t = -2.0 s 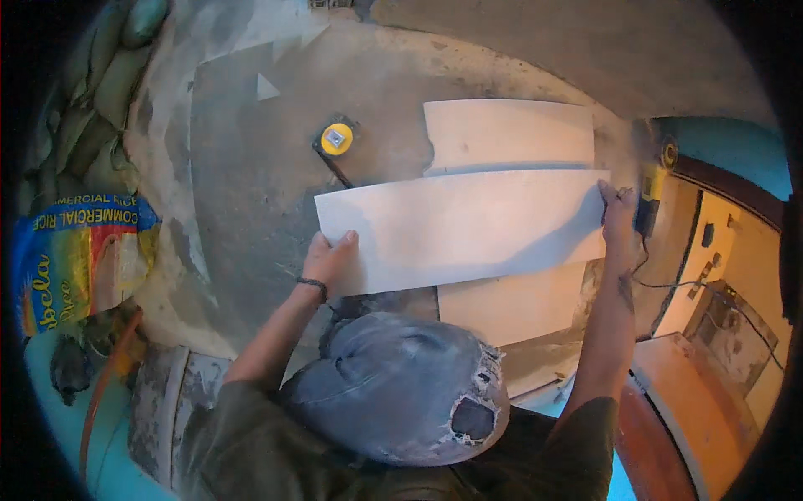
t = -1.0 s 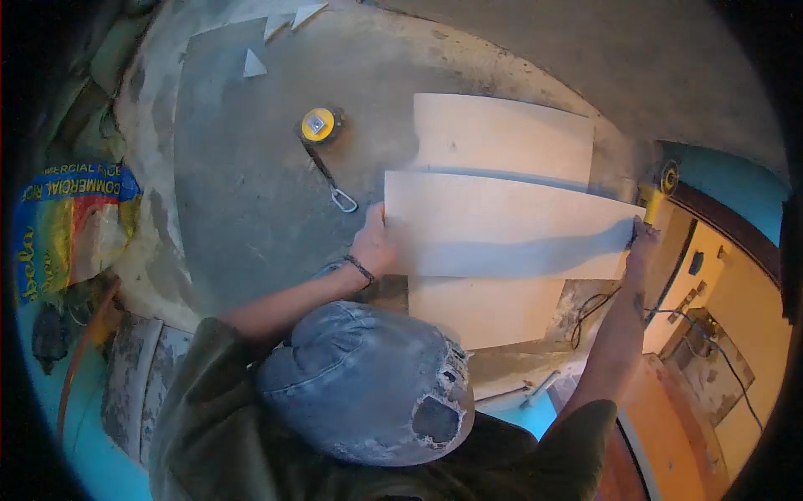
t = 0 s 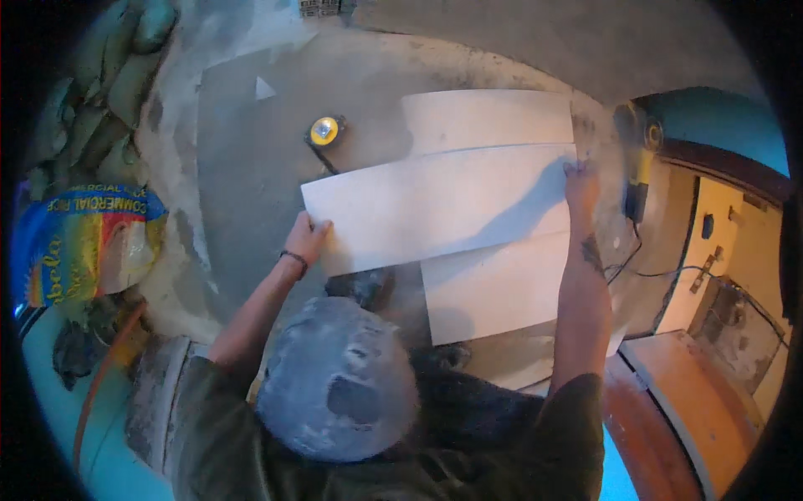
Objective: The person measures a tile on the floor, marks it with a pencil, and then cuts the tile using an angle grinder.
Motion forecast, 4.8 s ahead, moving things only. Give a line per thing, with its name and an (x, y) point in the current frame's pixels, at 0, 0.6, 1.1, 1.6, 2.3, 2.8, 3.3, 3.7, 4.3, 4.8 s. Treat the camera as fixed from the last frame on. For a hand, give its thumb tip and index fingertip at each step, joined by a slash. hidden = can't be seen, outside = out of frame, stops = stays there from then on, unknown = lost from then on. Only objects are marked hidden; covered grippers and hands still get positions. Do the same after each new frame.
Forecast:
long white tile strip: (445, 204) (446, 202) (446, 206) (444, 204) (445, 203) (442, 203) (456, 200) (428, 208) (444, 203) (445, 202)
short pencil: hidden hidden hidden hidden hidden (404, 117) (411, 122) (416, 127) (424, 135) (423, 142)
right hand: (569, 163)/(581, 164) (562, 175)/(576, 173) (571, 175)/(584, 166) (572, 174)/(583, 171) (504, 144)/(506, 147) (417, 130)/(419, 120) (391, 131)/(390, 117) (400, 133)/(398, 119) (424, 135)/(422, 130) (438, 148)/(434, 146)

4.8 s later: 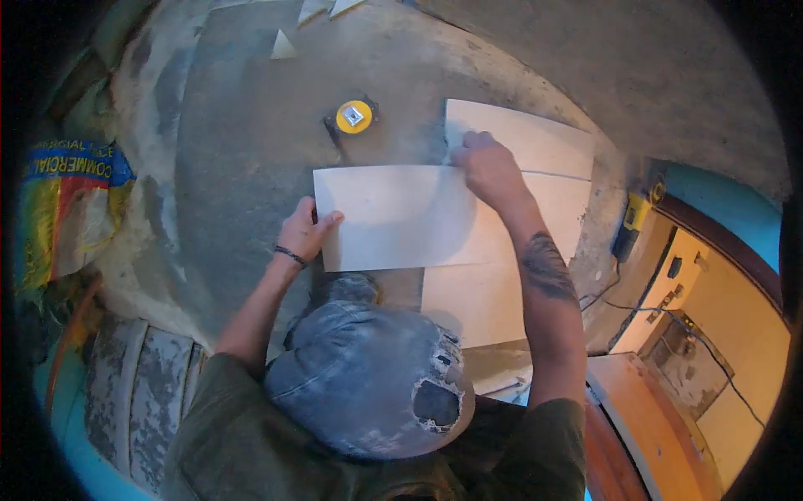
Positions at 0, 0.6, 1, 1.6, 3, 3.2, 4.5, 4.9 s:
long white tile strip: (457, 217) (453, 217) (453, 218) (439, 235) (573, 326) (656, 382) (536, 210) (499, 199)
short pencil: (454, 154) (449, 161) (465, 166) (556, 168) hidden hidden hidden hidden
left hand: (338, 214)/(318, 213) (338, 215)/(317, 213) (336, 214)/(318, 214) (322, 247)/(320, 240) (509, 214)/(518, 209) (564, 225)/(604, 234) (445, 288)/(432, 282) (444, 283)/(438, 284)
right hand: (468, 163)/(462, 159) (469, 164)/(460, 160) (475, 169)/(474, 161) (563, 177)/(566, 166) (670, 387)/(682, 377) outside (574, 242)/(565, 239) (538, 209)/(534, 211)

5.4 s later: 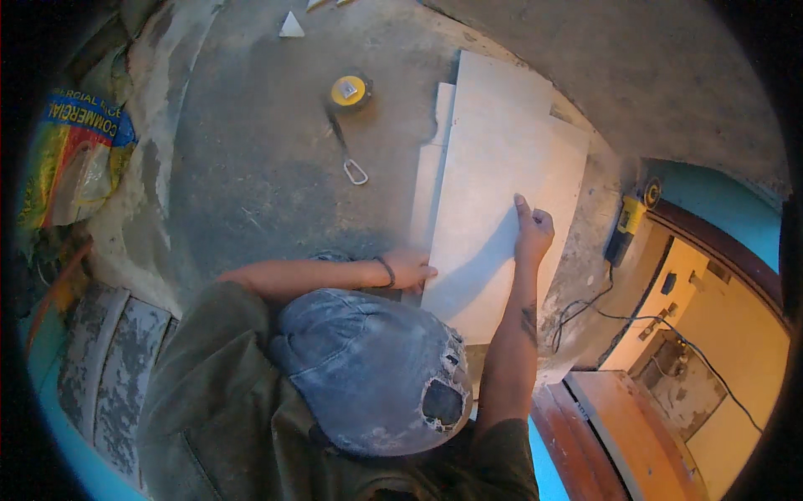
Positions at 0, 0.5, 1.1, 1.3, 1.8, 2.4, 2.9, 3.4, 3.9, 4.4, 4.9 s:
short pencil: hidden hidden hidden hidden hidden (460, 130) (455, 136) (450, 142) (486, 145) (511, 174) (463, 131)
left hand: (436, 272)/(427, 277) (434, 265)/(418, 276) (432, 243)/(420, 240) (436, 214)/(425, 197) (440, 212)/(431, 189) (439, 232)/(450, 194) (440, 236)/(449, 201) (439, 238)/(449, 203) (442, 235)/(451, 201) (437, 223)/(445, 196) (434, 229)/(443, 198)
right hand: (519, 201)/(527, 217) (513, 196)/(529, 213) (510, 218)/(529, 227) (499, 243)/(515, 252) (509, 248)/(516, 250) (465, 136)/(469, 133) (447, 126)/(456, 131) (458, 129)/(463, 131) (482, 162)/(483, 159) (510, 179)/(513, 178) (457, 128)/(462, 132)

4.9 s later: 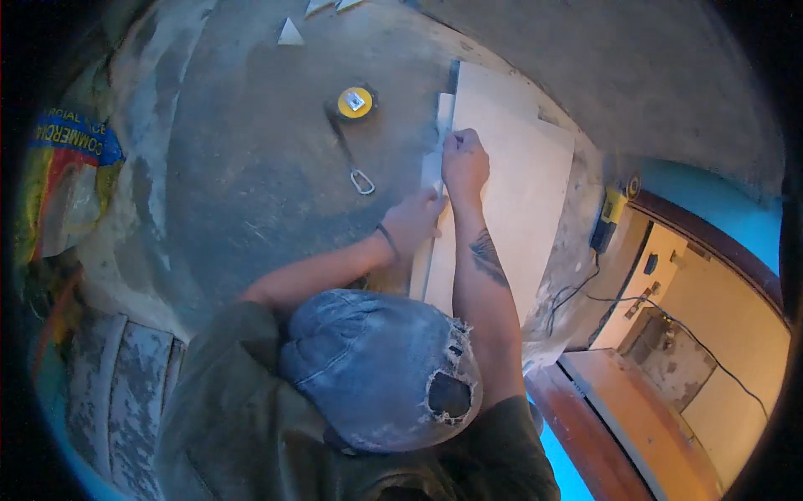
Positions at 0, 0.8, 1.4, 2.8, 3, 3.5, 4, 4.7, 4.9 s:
long white tile strip: (493, 197) (494, 193) (495, 197) (543, 270) stops
left hand: (433, 230)/(440, 201) (432, 233)/(440, 203) (435, 232)/(443, 200) (674, 132)/(669, 97) unknown
right hand: (451, 135)/(456, 138) (450, 134)/(454, 141) (450, 135)/(454, 139) (607, 464)/(609, 459) (626, 400)/(626, 399) (565, 413)/(560, 415) (585, 405)/(581, 404) (647, 336)/(642, 338) (678, 324)/(673, 322)

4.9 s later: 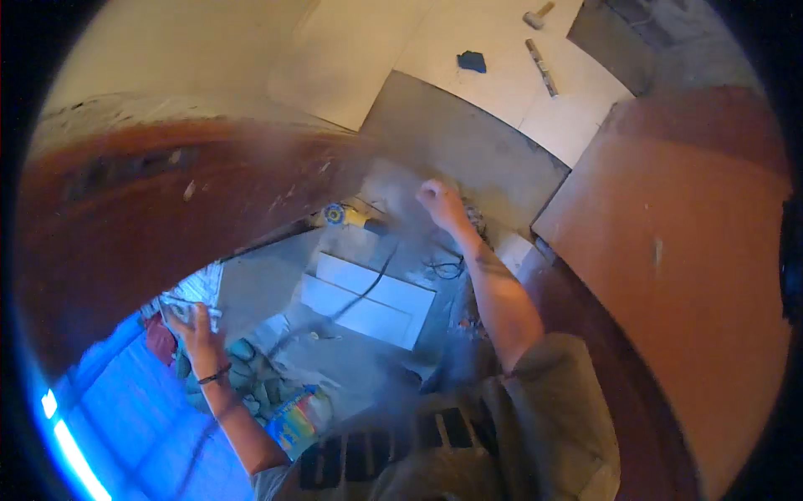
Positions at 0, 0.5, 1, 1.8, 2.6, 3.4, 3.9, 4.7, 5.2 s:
long white tile strip: (356, 311) (356, 311) (356, 311) (343, 300) (347, 300) (354, 303) (351, 305) (356, 298) (357, 301)
short pencil: hidden hidden (373, 315) hidden (363, 287) (365, 285) (378, 291) stops
left hand: (197, 311)/(177, 299) (249, 423)/(242, 405) (340, 388)/(332, 384) (358, 326)/(347, 319) (358, 324)/(352, 319) (355, 323)/(356, 321) (322, 328)/(309, 324) (370, 324)/(371, 320) (365, 324)/(368, 318)
right hand: (423, 194)/(427, 192) (474, 338)/(475, 342) (376, 319)/(377, 315) (328, 306)/(331, 303) (362, 289)/(363, 284) (367, 288)/(369, 283) (380, 295)/(382, 291) stops

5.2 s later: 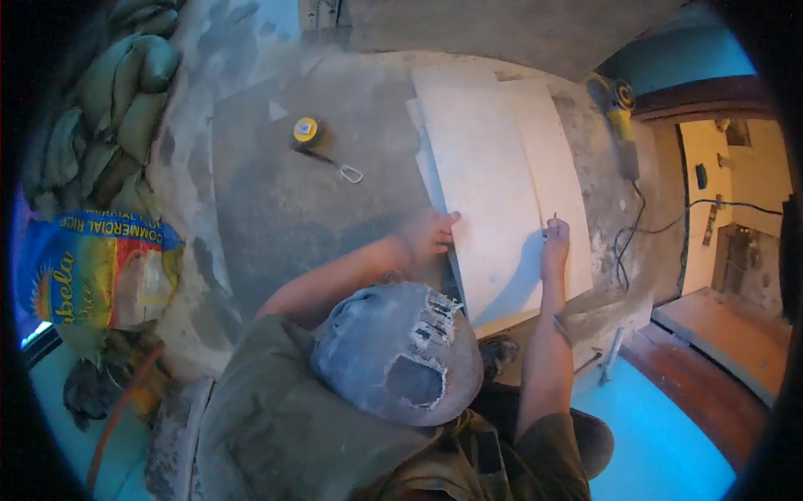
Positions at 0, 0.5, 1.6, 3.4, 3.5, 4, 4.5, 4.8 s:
long white tile strip: (483, 185) (410, 177) (394, 192) (383, 185) (383, 185) (381, 180) (383, 182) (371, 190)
short pencil: (555, 218) (491, 197) (463, 216) hidden hidden hidden hidden (462, 156)
left hand: (461, 231)/(460, 225) (389, 208)/(384, 193) (355, 193)/(355, 214) (355, 192)/(346, 215) (356, 194)/(348, 217) (357, 198)/(348, 226) (359, 200)/(353, 224) (330, 205)/(342, 213)
right hand: (552, 220)/(548, 221) (494, 203)/(495, 198) (460, 220)/(460, 219) (436, 135)/(437, 136) (432, 135)/(431, 137) (420, 117)/(421, 118) (430, 102)/(433, 103) (460, 158)/(463, 159)

